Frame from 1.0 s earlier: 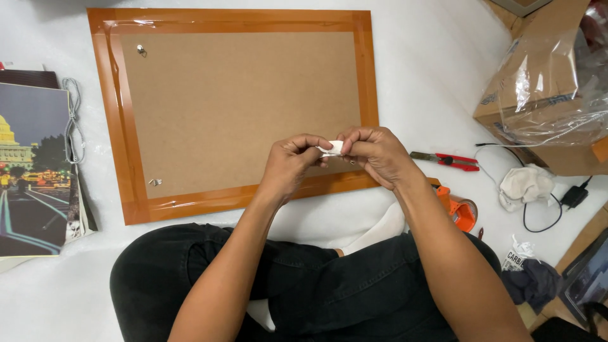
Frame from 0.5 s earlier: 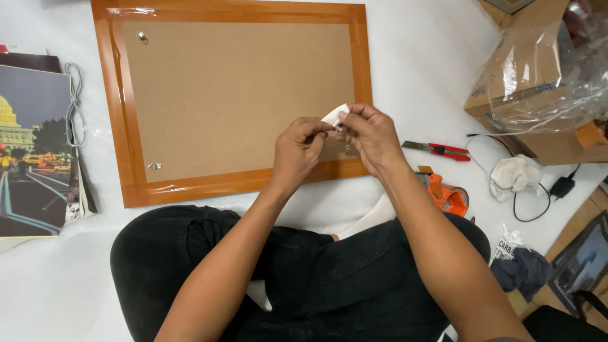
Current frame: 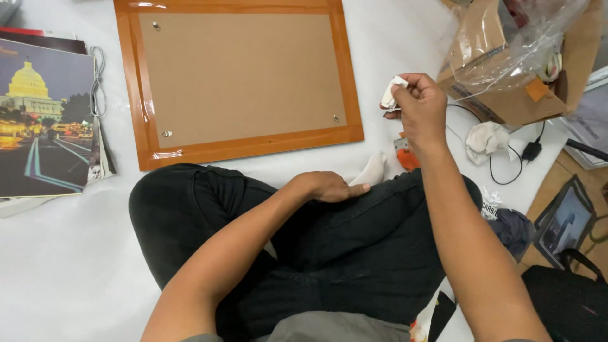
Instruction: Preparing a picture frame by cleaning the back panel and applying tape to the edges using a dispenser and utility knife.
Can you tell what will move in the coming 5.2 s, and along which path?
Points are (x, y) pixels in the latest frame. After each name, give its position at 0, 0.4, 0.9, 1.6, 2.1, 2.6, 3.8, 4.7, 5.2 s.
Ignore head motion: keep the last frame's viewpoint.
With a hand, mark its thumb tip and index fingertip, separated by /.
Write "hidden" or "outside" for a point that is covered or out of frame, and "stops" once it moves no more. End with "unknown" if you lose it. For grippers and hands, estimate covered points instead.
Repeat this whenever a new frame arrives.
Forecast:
small folded white tissue: (392, 93) (367, 112) (344, 135) (351, 121) (344, 105) (334, 35) (142, 4) (118, 51) (159, 143)
left hand: (368, 185)/(342, 197) (361, 189)/(334, 200) (311, 142)/(302, 138) (313, 198)/(317, 198) (321, 157)/(317, 159) (322, 131)/(317, 134) outside outside outside/(12, 43)
right hand: (397, 89)/(398, 80) (368, 120)/(371, 113) (351, 138)/(351, 141) (358, 121)/(356, 120) (327, 133)/(342, 110) (326, 62)/(334, 40) (142, 43)/(142, 13) (136, 76)/(118, 46) (187, 156)/(158, 155)

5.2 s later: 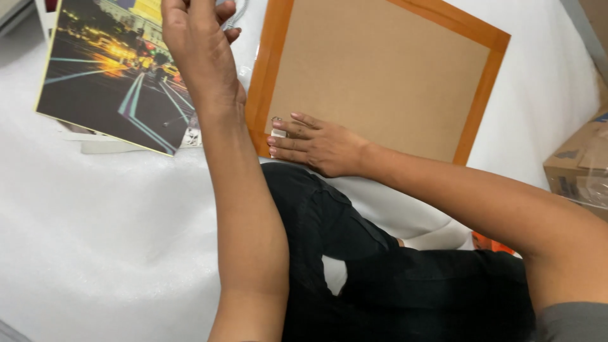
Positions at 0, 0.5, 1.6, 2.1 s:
picture frame with brown backing and orange taped edges: (375, 81) (375, 81) (387, 85) (382, 89)
small folded white tissue: (277, 136) (401, 175) (494, 137) (502, 145)
left hand: outside outside (289, 55)/(258, 70) (280, 45)/(258, 59)
right hand: (301, 163)/(271, 149) (421, 199)/(397, 180) (500, 158)/(501, 143) (474, 159)/(474, 168)

